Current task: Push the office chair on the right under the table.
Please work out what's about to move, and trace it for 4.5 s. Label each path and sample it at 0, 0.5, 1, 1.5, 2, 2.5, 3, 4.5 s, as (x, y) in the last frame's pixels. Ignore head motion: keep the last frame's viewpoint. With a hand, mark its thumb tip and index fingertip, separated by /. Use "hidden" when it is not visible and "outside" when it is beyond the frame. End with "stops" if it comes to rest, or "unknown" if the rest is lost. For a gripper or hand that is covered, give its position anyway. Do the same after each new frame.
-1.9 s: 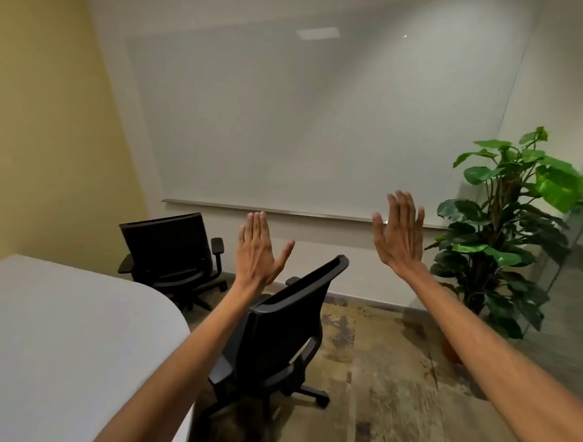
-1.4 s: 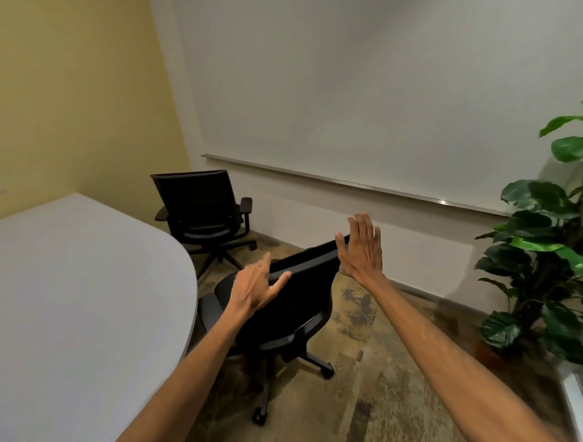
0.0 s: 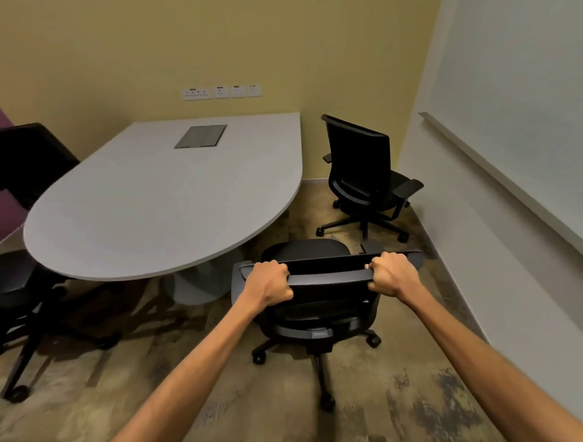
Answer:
black office chair: (317, 305) (327, 274) (336, 246) (325, 225) (319, 215) (316, 210) (314, 215) (309, 198)
left hand: (282, 290)/(274, 290) (322, 254)/(319, 253) (345, 221)/(340, 224) (335, 195)/(332, 196) (326, 182)/(322, 186) (311, 180)/(305, 185) (310, 192)/(302, 194) (300, 179)/(295, 185)
right hand: (369, 277)/(374, 274) (380, 224)/(383, 223) (379, 190)/(378, 189) (355, 167)/(354, 168) (340, 156)/(339, 158) (332, 151)/(330, 154) (330, 160)/(330, 164) (326, 153)/(321, 154)

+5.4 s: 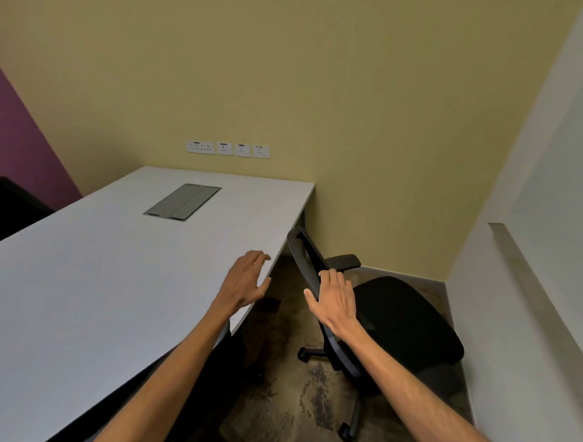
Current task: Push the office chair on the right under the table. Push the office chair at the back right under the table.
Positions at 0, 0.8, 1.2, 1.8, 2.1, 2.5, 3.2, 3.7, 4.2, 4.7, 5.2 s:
black office chair: (364, 319) (358, 308) (368, 322) (383, 327) (370, 308) (355, 269) (347, 229) (340, 211) (325, 200) (336, 188) (348, 183)
left hand: (271, 278)/(267, 262) (304, 278)/(309, 274) (318, 299)/(315, 299) (345, 319)/(342, 317) (337, 301)/(332, 301) (340, 270)/(334, 270) (337, 231)/(330, 233) (334, 213)/(329, 217) (320, 203)/(317, 207) (332, 194)/(320, 198) (301, 222)/(277, 229)
right hand: (307, 290)/(322, 282) (321, 301)/(332, 298) (399, 345)/(407, 346) (434, 333)/(440, 335) (415, 304)/(419, 304) (399, 257)/(403, 254) (368, 210)/(367, 209) (352, 191)/(353, 187) (331, 182)/(330, 184) (330, 192)/(320, 185) (301, 195)/(288, 189)

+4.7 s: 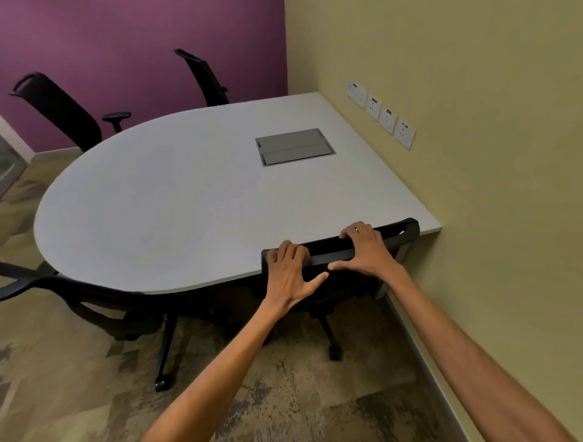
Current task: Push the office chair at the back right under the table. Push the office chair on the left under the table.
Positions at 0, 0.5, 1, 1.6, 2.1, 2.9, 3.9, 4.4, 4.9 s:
black office chair: (332, 269) (291, 226) stops
left hand: (324, 270)/(304, 260) (157, 277)/(123, 260) outside outside outside outside outside outside outside
right hand: (329, 265)/(343, 240) (214, 241)/(228, 216) outside outside outside outside outside outside outside

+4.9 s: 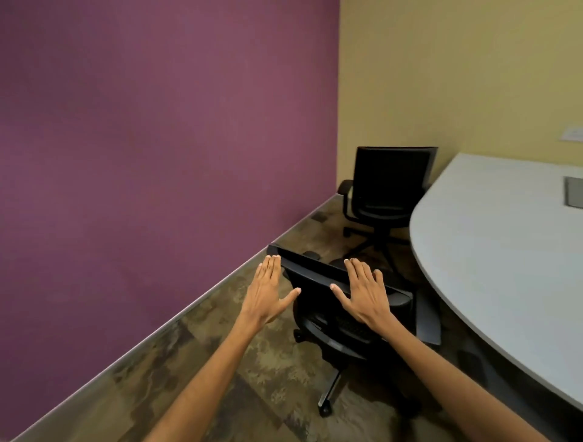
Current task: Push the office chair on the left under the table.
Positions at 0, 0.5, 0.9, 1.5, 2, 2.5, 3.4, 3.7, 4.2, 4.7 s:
black office chair: (346, 314) (338, 312) (332, 310) (342, 294) (359, 279) (371, 273) (406, 270) (416, 272) (417, 272) (409, 247)
left hand: (300, 286)/(276, 255) (307, 283)/(295, 276) (275, 268)/(271, 259) (290, 232)/(291, 228) (313, 210)/(315, 209) (332, 201)/(333, 200) (374, 197)/(377, 198) (387, 199)/(385, 196) (386, 200)/(384, 193) (387, 153)/(391, 143)
right hand: (334, 284)/(351, 263) (346, 280)/(358, 306) (322, 282)/(321, 300) (322, 253)/(315, 266) (331, 230)/(323, 242) (344, 218)/(335, 227) (388, 209)/(379, 217) (405, 210)/(398, 219) (405, 209)/(394, 215) (408, 160)/(424, 159)

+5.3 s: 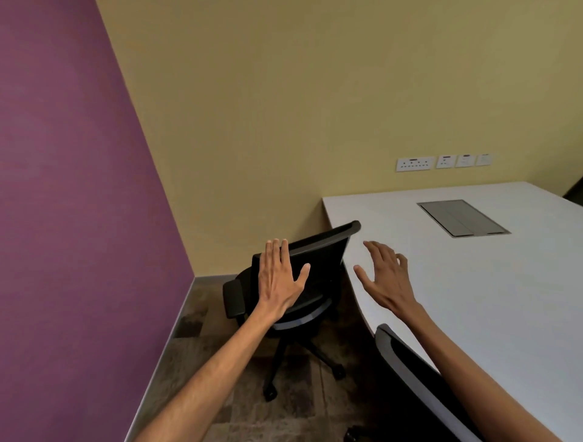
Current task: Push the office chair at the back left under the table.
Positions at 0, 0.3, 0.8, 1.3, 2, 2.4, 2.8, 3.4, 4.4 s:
black office chair: (291, 287) (291, 287) (288, 290) (289, 290) (277, 297) (278, 289) (283, 280) (286, 263) (315, 248)
left hand: (306, 263)/(281, 239) (290, 248)/(268, 232) (295, 262)/(286, 247) (286, 255)/(278, 260) (230, 259)/(232, 258) (225, 244)/(226, 244) (235, 224)/(234, 227) (246, 205)/(246, 207) (291, 188)/(289, 188)
right hand: (359, 265)/(366, 245) (330, 246)/(335, 226) (323, 251)/(322, 239) (313, 247)/(319, 247) (265, 261)/(271, 262) (263, 253)/(268, 255) (257, 238)/(264, 240) (256, 219)/(263, 222) (288, 195)/(286, 199)

